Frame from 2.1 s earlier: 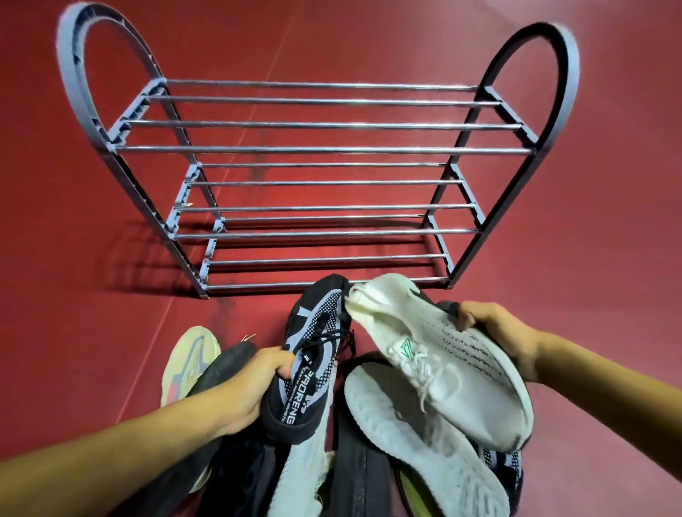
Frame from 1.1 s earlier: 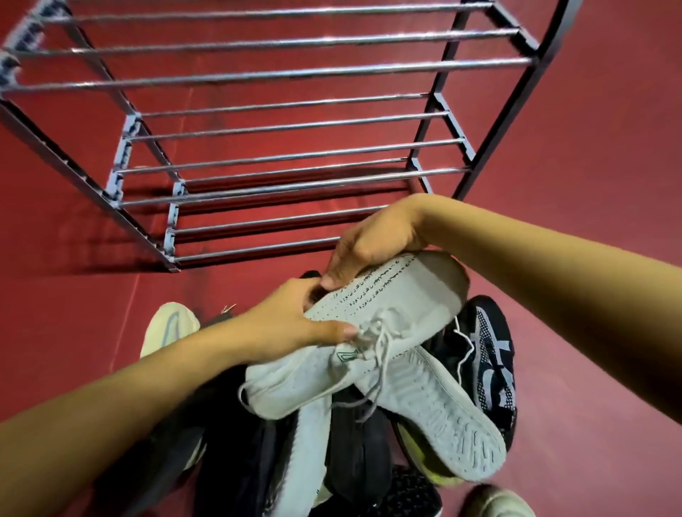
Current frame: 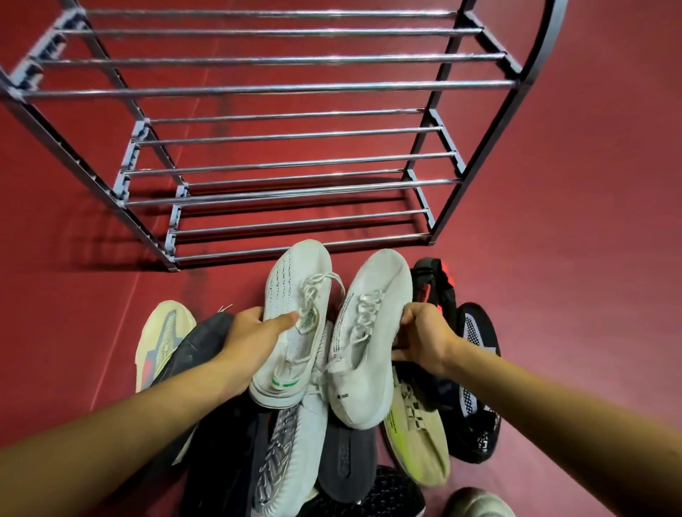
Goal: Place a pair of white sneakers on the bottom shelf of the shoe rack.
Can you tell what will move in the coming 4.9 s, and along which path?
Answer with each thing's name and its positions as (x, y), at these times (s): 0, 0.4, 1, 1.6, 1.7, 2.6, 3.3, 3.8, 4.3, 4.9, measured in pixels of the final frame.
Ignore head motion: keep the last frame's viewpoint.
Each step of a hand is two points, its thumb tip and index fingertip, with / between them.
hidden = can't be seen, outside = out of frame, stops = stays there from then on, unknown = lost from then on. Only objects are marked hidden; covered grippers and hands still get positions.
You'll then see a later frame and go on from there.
white sneaker with green heel stripe: (293, 323) (294, 321) (274, 309) (249, 297) (249, 298) (259, 306) (222, 311) (250, 349) (285, 337) (358, 306)
white sneaker with black lettering: (369, 338) (379, 331) (414, 326) (397, 320) stops
white sneaker with black lettering: (293, 437) (293, 437) (293, 437) (318, 398) (325, 386) (320, 412) (335, 350) (325, 367) (321, 376) (321, 376)
left hand: (297, 315)/(294, 314) (297, 312)/(294, 310) (274, 303)/(272, 309) (250, 291)/(247, 296) (249, 292)/(247, 296) (262, 301)/(259, 310) (223, 307)/(216, 310) (249, 341)/(249, 347) (274, 326)/(288, 332) (237, 381)/(235, 332)
right hand: (403, 325)/(390, 323) (404, 297)/(371, 295) (397, 289)/(410, 271) (300, 378)/(320, 390) (320, 332)/(348, 359) (292, 378)/(332, 389) (374, 446)/(355, 424) (345, 354)/(362, 355) (320, 289)/(321, 330) (365, 299)/(373, 302)

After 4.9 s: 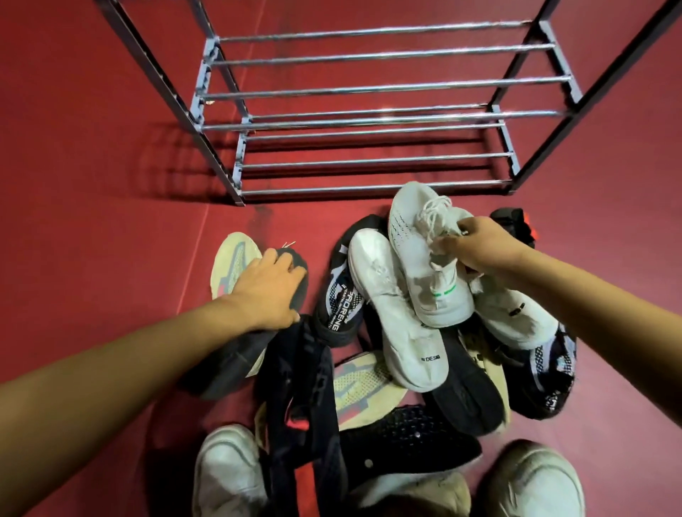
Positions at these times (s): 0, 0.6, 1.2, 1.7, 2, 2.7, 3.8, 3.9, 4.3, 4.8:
white sneaker with green heel stripe: (428, 254) (344, 280) (340, 278) (344, 280) (343, 280) (340, 274) (299, 233) (289, 217) (276, 144) (266, 139)
white sneaker with green heel stripe: (403, 448) (403, 448) (403, 448) (370, 470) (371, 468) (463, 319) (400, 214) (389, 210) (334, 136) (317, 138)
left hand: (300, 315)/(298, 270) (356, 307)/(343, 283) (351, 305)/(339, 282) (356, 308)/(349, 288) (355, 310)/(351, 293) (350, 301)/(344, 291) (300, 234)/(298, 227) (286, 215)/(288, 212) (281, 155)/(265, 163) (251, 176)/(250, 180)
right hand: (437, 246)/(446, 250) (452, 197)/(452, 224) (500, 218)/(505, 232) (381, 504)/(386, 485) (413, 471)/(374, 416) (453, 294)/(434, 302) (417, 207)/(450, 228) (404, 195)/(431, 214) (335, 165)/(342, 165) (318, 187)/(324, 175)

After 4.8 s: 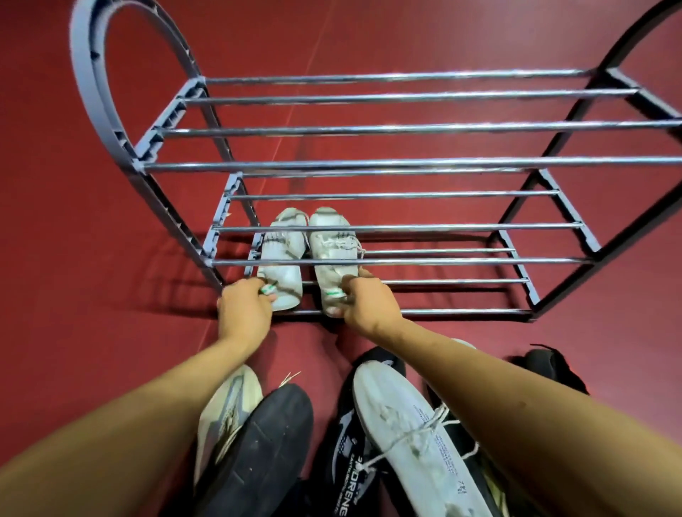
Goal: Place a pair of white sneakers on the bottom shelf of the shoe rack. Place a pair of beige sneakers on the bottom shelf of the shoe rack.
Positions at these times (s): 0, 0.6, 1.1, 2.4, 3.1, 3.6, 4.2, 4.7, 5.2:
white sneaker with green heel stripe: (283, 259) (279, 258) (270, 257) stops
white sneaker with green heel stripe: (335, 261) (323, 256) (313, 249) stops
beige sneaker with pink and grey marks: (226, 414) (226, 414) (233, 407) (415, 417) (409, 398) (413, 395) (355, 465) (347, 452) (349, 443)
beige sneaker with pink and grey marks: outside outside outside outside outside outside (464, 413) (453, 461) (447, 417)
left hand: (265, 298)/(264, 302) (275, 305)/(271, 303) (268, 395)/(222, 381) (418, 462)/(398, 406) outside outside (406, 356)/(388, 394) (351, 436)/(294, 412) (349, 462)/(338, 463)
right hand: (334, 311)/(340, 298) (336, 313)/(328, 301) (405, 338)/(396, 327) (393, 385)/(398, 414) (403, 394)/(420, 396) (416, 386)/(433, 391) (476, 411)/(456, 401) (438, 467)/(458, 441) (464, 399)/(440, 422)

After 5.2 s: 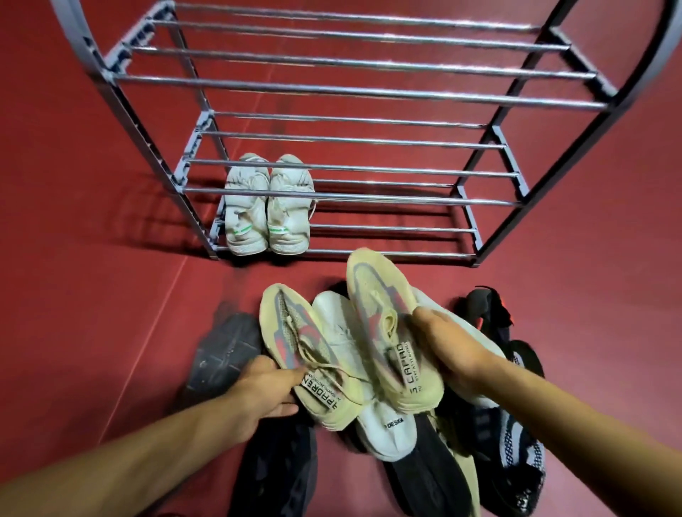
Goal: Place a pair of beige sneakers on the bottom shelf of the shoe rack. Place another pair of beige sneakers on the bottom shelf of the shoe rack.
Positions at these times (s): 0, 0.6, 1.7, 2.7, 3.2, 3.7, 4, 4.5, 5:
beige sneaker with pink and grey marks: (310, 356) (319, 293) (355, 255) (336, 186) (335, 193) (334, 192) (333, 194) (336, 201) (336, 201)
beige sneaker with pink and grey marks: (393, 330) (410, 285) (405, 217) (376, 194) (377, 204) (377, 192) (374, 196) (377, 204) (377, 204)
left hand: (308, 369)/(300, 372) (297, 302)/(280, 317) (341, 223)/(329, 248) (319, 221)/(339, 208) (315, 226)/(318, 222) (331, 227)/(324, 219) (333, 227)/(326, 222) (356, 277)/(360, 252) outside
right hand: (408, 315)/(387, 335) (433, 271)/(439, 275) (432, 208)/(429, 209) (373, 232)/(377, 225) (368, 244)/(374, 230) (368, 221)/(376, 217) (371, 242)/(388, 210) (411, 264)/(411, 259) (418, 267)/(401, 243)

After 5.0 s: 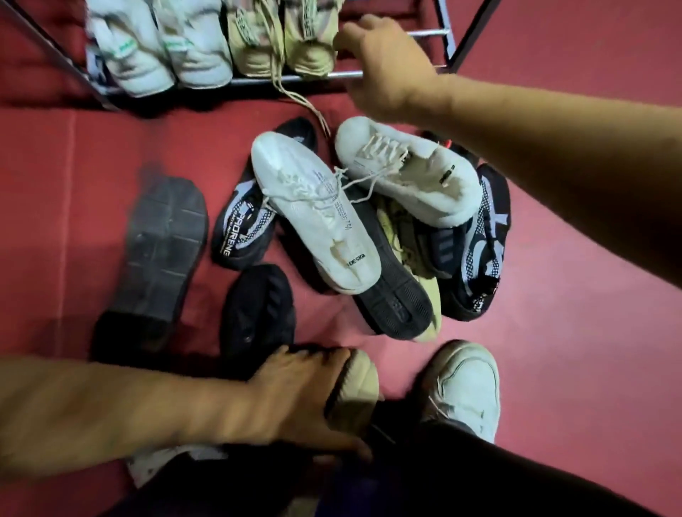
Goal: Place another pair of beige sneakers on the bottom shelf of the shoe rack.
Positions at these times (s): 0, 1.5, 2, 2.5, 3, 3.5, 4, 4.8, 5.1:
beige sneaker with lime stripe: (343, 410) (287, 196) (285, 199) (286, 201) (244, 172) (213, 172) (200, 147) (234, 188) (256, 193)
beige sneaker with lime stripe: (410, 267) (410, 267) (421, 288) (416, 271) (418, 278) (408, 207) (340, 170) (335, 182) (337, 185)
left hand: (363, 453)/(346, 354) (315, 221)/(276, 199) (307, 228)/(262, 190) (305, 230)/(258, 191) (237, 171)/(223, 174) (193, 188)/(175, 196) (137, 136)/(148, 137) (190, 98)/(243, 100) (249, 173)/(205, 146)
right hand: (366, 75)/(342, 45) (404, 224)/(383, 201) (407, 244)/(380, 209) (406, 256)/(389, 218) (387, 215)/(389, 223) (429, 156)/(435, 153) (354, 180)/(370, 191) (356, 202)/(377, 209) (348, 204)/(369, 212)

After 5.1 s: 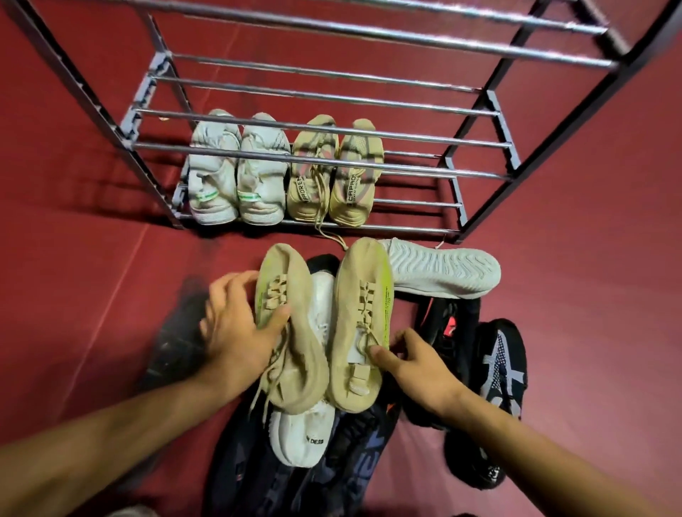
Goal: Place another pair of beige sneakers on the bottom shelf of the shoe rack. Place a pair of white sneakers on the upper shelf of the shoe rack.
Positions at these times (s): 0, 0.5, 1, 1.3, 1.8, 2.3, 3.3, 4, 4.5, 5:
white sneaker with black lettering: (435, 270) (435, 270) (435, 270) (435, 270) (435, 270) (435, 270) (435, 270) (435, 270) (444, 292) (375, 331)
white sneaker with black lettering: (312, 373) (312, 373) (312, 373) (312, 373) (312, 373) (312, 373) (312, 373) (312, 373) (325, 358) (320, 372)
beige sneaker with lime stripe: (290, 327) (305, 324) (344, 268) (354, 232) (400, 178) (405, 164) (409, 165) (419, 168) stops
beige sneaker with lime stripe: (361, 324) (421, 286) (449, 199) (458, 250) (457, 205) (454, 188) (455, 178) (461, 179) stops
left hand: (288, 309)/(254, 278) (267, 321)/(265, 336) (314, 237)/(312, 253) (321, 218)/(321, 234) (376, 174)/(369, 193) (414, 211)/(392, 195) (398, 215)/(410, 204) (413, 212)/(405, 192) (341, 311)/(317, 277) (336, 326)/(303, 310)
right hand: (370, 347)/(388, 354) (448, 312)/(441, 307) (482, 218)/(474, 232) (493, 254)/(496, 272) (487, 207)/(483, 224) (422, 233)/(453, 200) (446, 230)/(444, 219) (449, 234)/(461, 208) (452, 299)/(476, 269) (408, 368)/(405, 392)

